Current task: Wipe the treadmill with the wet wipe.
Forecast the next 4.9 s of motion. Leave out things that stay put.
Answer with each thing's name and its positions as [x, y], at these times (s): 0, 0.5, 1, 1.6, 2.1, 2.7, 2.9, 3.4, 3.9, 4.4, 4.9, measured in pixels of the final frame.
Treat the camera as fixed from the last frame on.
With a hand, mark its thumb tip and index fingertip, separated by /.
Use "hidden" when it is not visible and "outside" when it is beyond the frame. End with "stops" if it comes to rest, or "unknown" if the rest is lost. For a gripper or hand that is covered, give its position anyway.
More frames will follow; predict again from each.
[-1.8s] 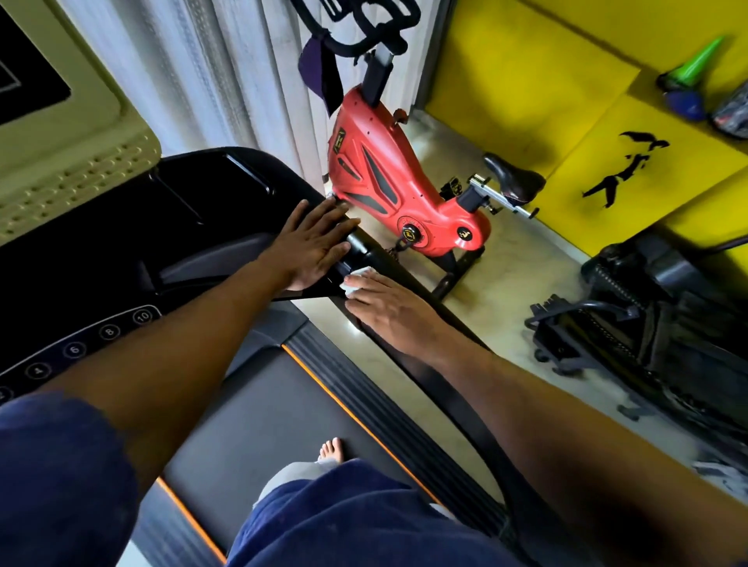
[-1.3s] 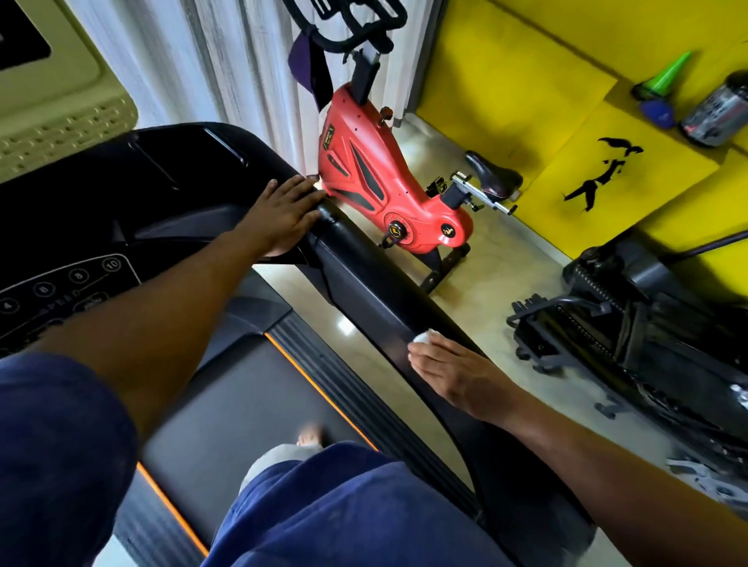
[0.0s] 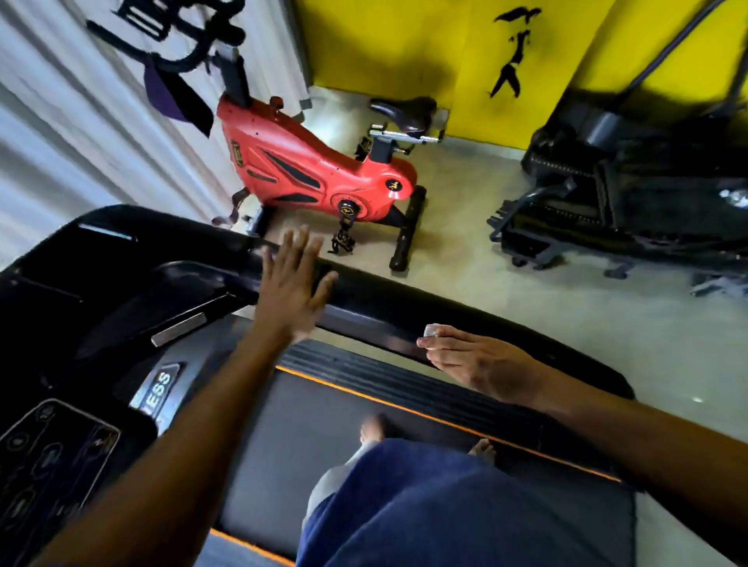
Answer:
white wet wipe: [431, 331] [565, 372] [712, 479] outside outside outside outside outside outside [694, 326] [604, 375]
left hand: [342, 282]/[330, 247] [530, 374]/[521, 327] [624, 424]/[645, 371] outside outside outside outside outside outside [640, 374]/[632, 382] [621, 384]/[611, 393]
right hand: [449, 362]/[433, 352] [562, 400]/[551, 392] [717, 481]/[713, 461] outside outside outside outside outside outside [691, 323]/[684, 321] [600, 375]/[602, 375]

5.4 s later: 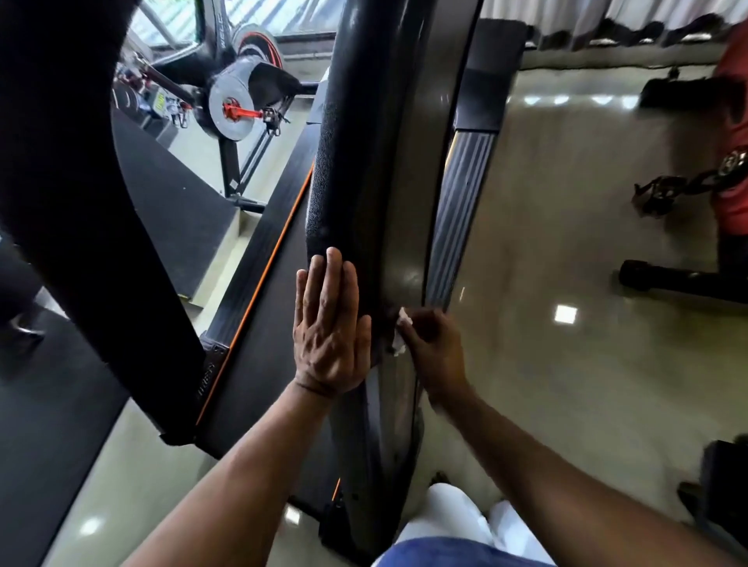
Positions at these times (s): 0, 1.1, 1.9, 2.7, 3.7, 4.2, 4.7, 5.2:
white wet wipe: [401, 329] [420, 293] [419, 283] [420, 244] [406, 171] [404, 197] [414, 202] [444, 140]
left hand: [364, 308]/[343, 257] [362, 311]/[343, 260] [361, 239]/[342, 177] [363, 241]/[344, 177] [365, 164]/[334, 111] [368, 164]/[332, 102] [378, 134]/[333, 82] [375, 140]/[329, 94]
right hand: [400, 320]/[403, 322] [422, 281]/[417, 286] [422, 266]/[425, 273] [420, 239]/[423, 246] [414, 170]/[408, 157] [413, 177]/[405, 169] [422, 204]/[413, 199] [446, 146]/[444, 141]

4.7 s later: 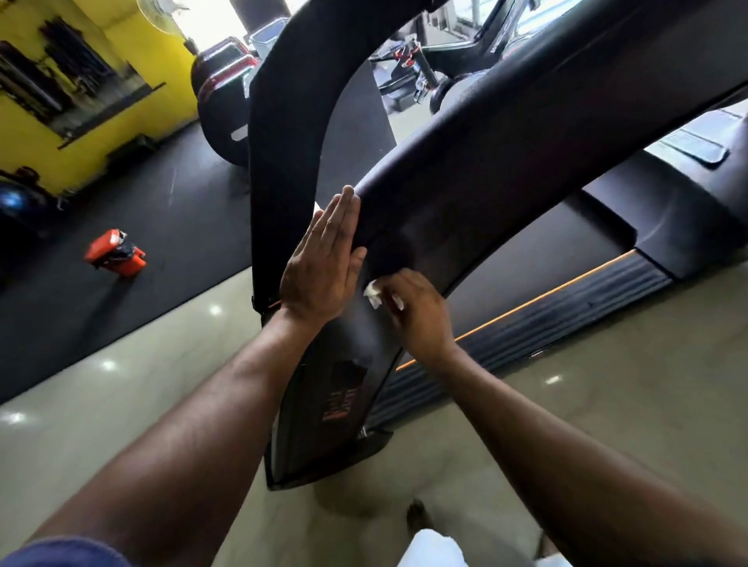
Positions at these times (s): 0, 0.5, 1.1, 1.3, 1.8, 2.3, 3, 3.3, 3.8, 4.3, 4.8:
white wet wipe: [376, 293] [443, 268] [390, 306] [379, 316] [514, 199] [478, 194] [534, 186] [546, 133] [604, 98] [660, 84] [687, 66]
left hand: [357, 240]/[346, 195] [356, 242]/[344, 198] [357, 243]/[343, 199] [358, 243]/[343, 198] [360, 241]/[346, 193] [440, 157]/[426, 116] [439, 156]/[422, 117] [444, 152]/[423, 118] [476, 134]/[452, 96] [545, 81]/[520, 37] [591, 38]/outside
right hand: [383, 299]/[376, 292] [444, 272]/[439, 269] [394, 305]/[397, 300] [387, 319]/[389, 313] [519, 204]/[524, 203] [493, 180]/[496, 176] [541, 187]/[539, 187] [550, 150]/[539, 150] [618, 104]/[610, 96] [668, 91]/[662, 84] [701, 72]/[692, 67]

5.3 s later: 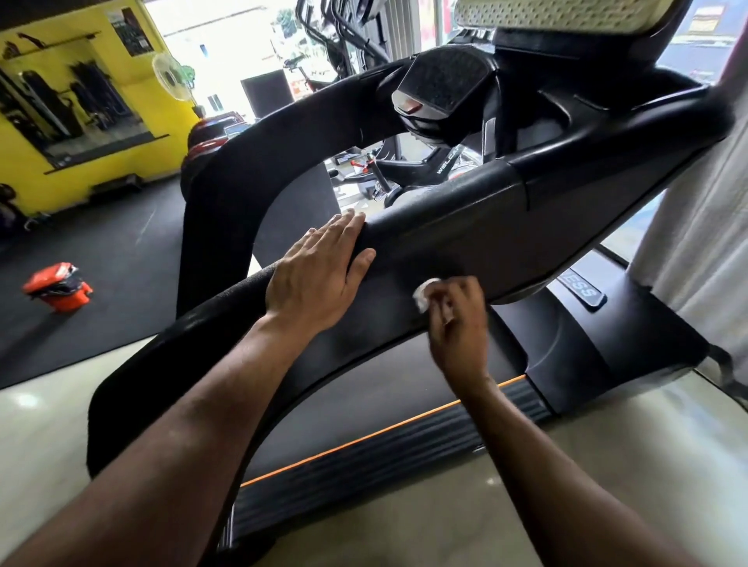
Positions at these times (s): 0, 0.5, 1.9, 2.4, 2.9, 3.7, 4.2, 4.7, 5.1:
white wet wipe: [428, 295] [443, 267] [600, 205] [514, 271] [424, 312] [238, 437] [271, 381] [199, 440] [157, 501]
left hand: [366, 247]/[354, 214] [436, 224]/[434, 179] [496, 219]/[517, 171] [428, 247]/[443, 196] [321, 293]/[323, 243] [163, 382]/[157, 334] [140, 412]/[134, 364] [131, 466]/[109, 413] outside/[6, 514]
right hand: [448, 295]/[440, 289] [447, 271]/[445, 264] [602, 216]/[603, 207] [530, 273]/[525, 268] [433, 316]/[427, 312] [241, 436]/[231, 432] [280, 381]/[275, 380] [208, 439]/[200, 437] [161, 494]/[149, 498]

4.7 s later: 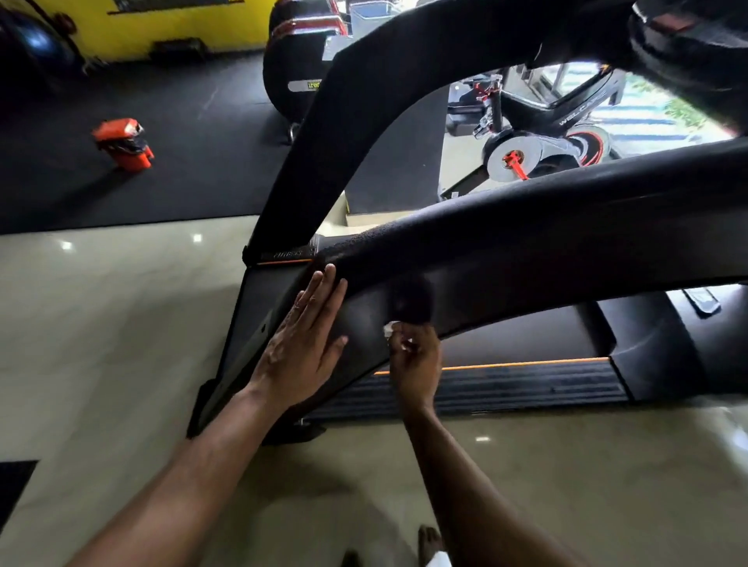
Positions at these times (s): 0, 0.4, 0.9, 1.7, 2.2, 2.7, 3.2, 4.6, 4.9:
white wet wipe: [392, 331] [326, 373] [112, 396] [18, 259] [43, 179] [159, 118] [300, 14] outside outside
left hand: [341, 336]/[336, 280] [228, 396]/[221, 345] [36, 437]/[15, 393] outside [21, 185]/[32, 174] [140, 111]/[153, 96] [296, 5]/outside [637, 15]/outside [742, 10]/outside
right hand: [398, 332]/[394, 328] [327, 367]/[321, 368] [118, 380]/[108, 382] [19, 244]/[19, 238] [44, 167]/[47, 161] [165, 109]/[165, 98] [310, 2]/outside outside outside

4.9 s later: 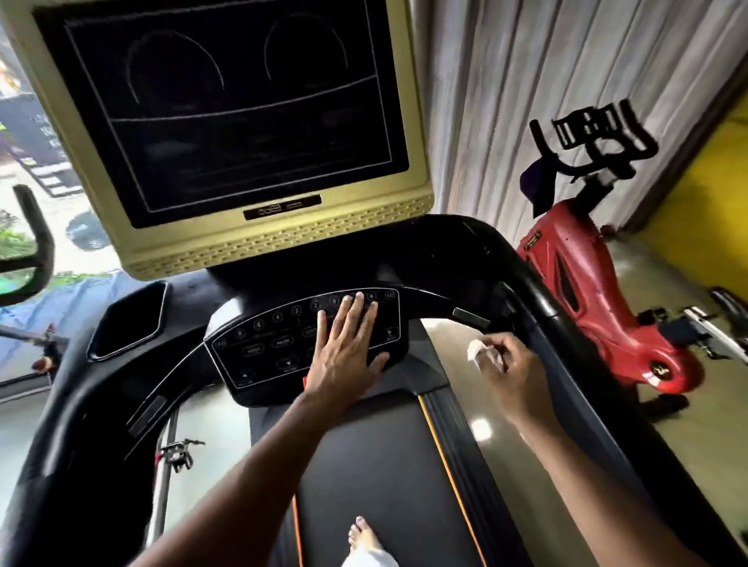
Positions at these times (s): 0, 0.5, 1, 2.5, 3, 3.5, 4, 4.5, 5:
white wet wipe: [480, 352] [431, 292] [459, 304] hidden [412, 285] [496, 320] [493, 361] [419, 322] [438, 326]
left hand: [388, 350]/[372, 300] [394, 312]/[379, 275] stops
right hand: [478, 347]/[478, 344] [439, 297]/[431, 289] [465, 305]/[461, 303] [474, 302]/[476, 312] [420, 285]/[429, 302] [498, 321]/[494, 316] [498, 351]/[502, 354] [420, 330]/[420, 319] [435, 332]/[438, 322]

